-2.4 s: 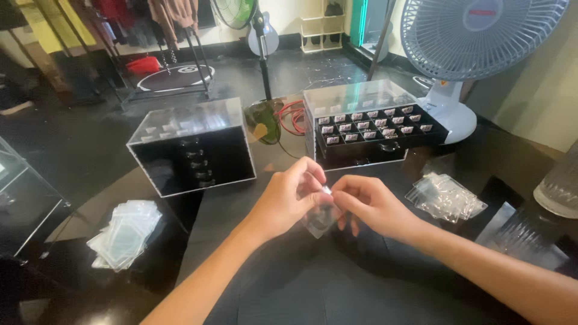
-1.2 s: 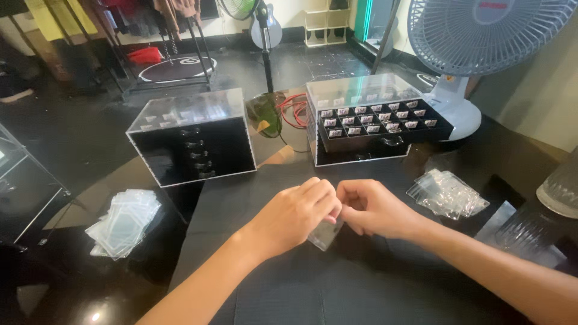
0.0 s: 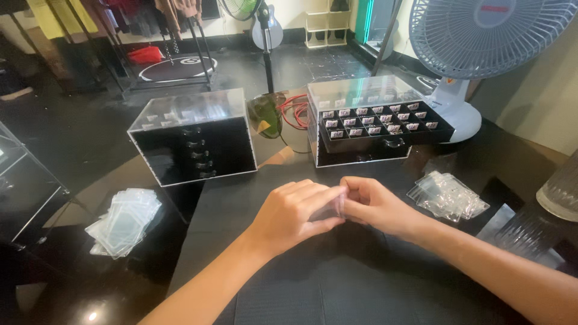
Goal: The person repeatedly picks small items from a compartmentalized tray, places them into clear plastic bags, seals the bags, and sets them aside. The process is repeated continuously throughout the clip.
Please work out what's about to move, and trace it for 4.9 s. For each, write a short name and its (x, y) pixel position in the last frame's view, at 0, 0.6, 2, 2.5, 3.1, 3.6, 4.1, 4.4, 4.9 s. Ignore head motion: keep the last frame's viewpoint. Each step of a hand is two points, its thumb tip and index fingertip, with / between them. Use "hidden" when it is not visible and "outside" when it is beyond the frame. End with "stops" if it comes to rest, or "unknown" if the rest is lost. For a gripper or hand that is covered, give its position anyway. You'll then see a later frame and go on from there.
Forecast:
small clear zip bag: (328, 208) (302, 184) (306, 189) (307, 188) (308, 192) (309, 191) (324, 200) (314, 197) (329, 215)
metal tweezers: hidden hidden (430, 114) (435, 113) (437, 112) (439, 110) (364, 172) (351, 175) hidden
tiny silver jewelry piece: hidden hidden hidden hidden hidden (397, 128) (336, 196) hidden hidden
left hand: (340, 219)/(343, 190) (318, 187)/(314, 169) (321, 192)/(320, 179) (322, 193)/(318, 177) (323, 197)/(322, 180) (323, 197)/(322, 181) (343, 212)/(338, 190) (336, 207)/(322, 196) (331, 199)/(339, 198)
right hand: (337, 205)/(341, 207) (360, 194)/(357, 195) (427, 111)/(432, 114) (432, 107)/(439, 112) (431, 107)/(438, 115) (440, 102)/(447, 106) (360, 172)/(359, 166) (349, 182)/(347, 179) (346, 193)/(333, 196)

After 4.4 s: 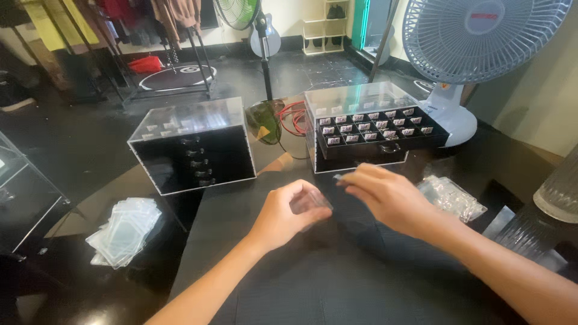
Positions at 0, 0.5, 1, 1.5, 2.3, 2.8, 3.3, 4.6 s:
small clear zip bag: (312, 203) (326, 221) (332, 230) (337, 223) (331, 224) (334, 218) (371, 216) hidden
metal tweezers: (348, 181) hidden hidden hidden hidden hidden (352, 204) (352, 204)
tiny silver jewelry piece: hidden hidden hidden (339, 233) (336, 228) (335, 226) (374, 224) hidden
left hand: (333, 212)/(320, 202) (328, 205)/(336, 203) (333, 211)/(330, 223) (329, 206)/(334, 218) (329, 206)/(330, 206) (331, 203)/(332, 204) (322, 199)/(330, 199) (140, 230)/(134, 218)
right hand: (346, 188)/(343, 185) (343, 199)/(330, 201) (336, 213)/(333, 213) (342, 204)/(342, 207) (342, 211)/(339, 212) (342, 204)/(339, 203) (367, 196)/(366, 199) (366, 217)/(371, 217)

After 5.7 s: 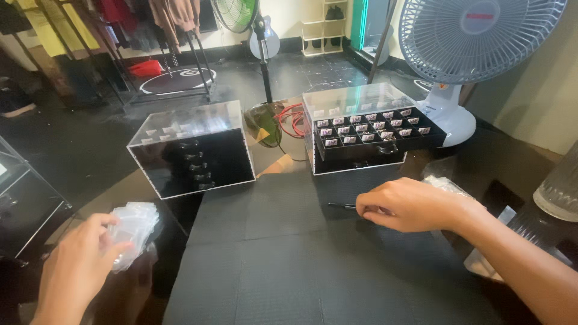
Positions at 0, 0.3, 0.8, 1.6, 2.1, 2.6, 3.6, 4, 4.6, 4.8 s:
small clear zip bag: (125, 230) (127, 224) (325, 213) (335, 216) (328, 233) (335, 213) (313, 190) (321, 196) (324, 200) (325, 200)
metal tweezers: (353, 207) (353, 207) hidden hidden hidden hidden (358, 174) (435, 113) (431, 119) (426, 121)
left hand: (130, 249)/(116, 228) (130, 220)/(136, 217) (324, 210)/(329, 205) (336, 207)/(337, 205) (346, 217)/(331, 214) (349, 224)/(346, 193) (326, 194)/(317, 180) (331, 201)/(325, 191) (336, 205)/(326, 193) (336, 206)/(328, 194)
right hand: (368, 215)/(372, 220) (365, 216)/(370, 221) (337, 213)/(329, 213) (341, 206)/(341, 218) (337, 212)/(334, 206) (343, 207)/(346, 211) (371, 183)/(369, 178) (422, 114)/(430, 113) (418, 119)/(425, 120) (412, 123)/(422, 122)

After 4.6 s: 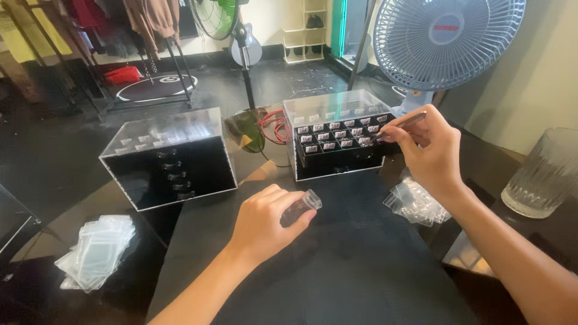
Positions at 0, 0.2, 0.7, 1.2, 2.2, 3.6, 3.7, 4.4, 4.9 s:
small clear zip bag: (301, 207) (302, 207) (303, 208) (307, 208) (313, 227) (321, 217) (322, 219) (393, 212) (410, 200)
metal tweezers: (399, 126) (395, 128) (404, 123) (344, 175) hidden hidden hidden (348, 207) (348, 207)
tiny silver jewelry piece: hidden hidden (365, 141) (316, 204) (315, 237) (323, 227) (323, 229) hidden hidden
left hand: (313, 211)/(303, 200) (313, 212)/(305, 201) (314, 213)/(305, 199) (320, 217)/(311, 199) (323, 217)/(319, 213) (308, 199)/(314, 210) (309, 203)/(313, 215) (308, 215)/(317, 213) (305, 217)/(310, 221)
right hand: (388, 126)/(394, 126) (382, 130)/(391, 129) (394, 119)/(404, 120) (339, 176)/(339, 168) (319, 210)/(314, 207) (327, 199)/(325, 201) (325, 201)/(324, 203) (379, 195)/(392, 202) (403, 189)/(405, 188)

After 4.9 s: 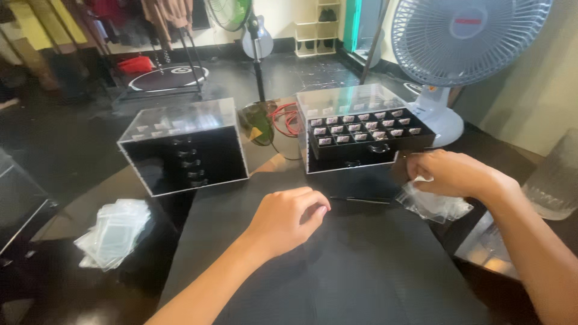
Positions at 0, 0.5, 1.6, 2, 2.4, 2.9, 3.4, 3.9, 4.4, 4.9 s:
small clear zip bag: hidden hidden (299, 213) (318, 216) (319, 225) (321, 208) (323, 209) (307, 195) (303, 193) (308, 199)
metal tweezers: (361, 200) (361, 200) hidden hidden hidden hidden hidden hidden (351, 168) (405, 118)
left hand: (320, 208)/(324, 213) (127, 220)/(133, 223) (303, 204)/(305, 179) (323, 198)/(325, 192) (327, 206)/(316, 204) (335, 224)/(326, 191) (333, 221)/(330, 187) (318, 203)/(312, 185) (317, 198)/(308, 181) (321, 206)/(313, 189)
right hand: (419, 185)/(420, 184) (346, 226)/(355, 227) (318, 199)/(313, 199) (327, 195)/(325, 199) (329, 211)/(326, 213) (333, 202)/(328, 205) (330, 206)/(326, 207) (350, 196)/(351, 193) (366, 175)/(348, 168) (403, 119)/(410, 112)

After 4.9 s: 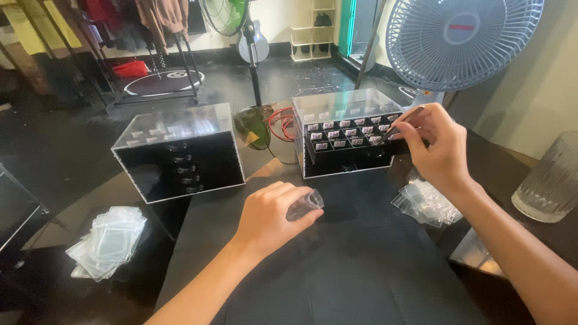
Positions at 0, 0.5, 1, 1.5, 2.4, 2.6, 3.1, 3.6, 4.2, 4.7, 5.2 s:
small clear zip bag: (305, 204) (307, 207) (307, 208) (308, 209) (308, 210) (308, 211) (308, 211) (310, 208) (305, 210) (298, 204) (316, 215)
metal tweezers: (401, 123) (406, 122) (411, 119) (412, 119) (410, 120) (411, 120) (410, 121) (403, 124) (358, 162) (345, 198) hidden
tiny silver jewelry piece: hidden hidden hidden hidden hidden (375, 140) (375, 143) (367, 148) hidden hidden (317, 227)
left hand: (318, 211)/(310, 193) (320, 214)/(313, 196) (321, 213)/(313, 201) (320, 215)/(312, 201) (321, 217)/(312, 202) (321, 217)/(312, 202) (320, 218)/(313, 203) (324, 215)/(319, 203) (322, 207)/(305, 201) (303, 189)/(305, 198) (319, 201)/(321, 203)
right hand: (398, 123)/(405, 117) (404, 120)/(411, 118) (410, 115)/(420, 121) (408, 117)/(418, 121) (410, 116)/(419, 121) (412, 114)/(419, 119) (410, 115)/(420, 122) (409, 117)/(415, 119) (360, 170)/(352, 165) (343, 202)/(346, 198) (328, 204)/(326, 204)

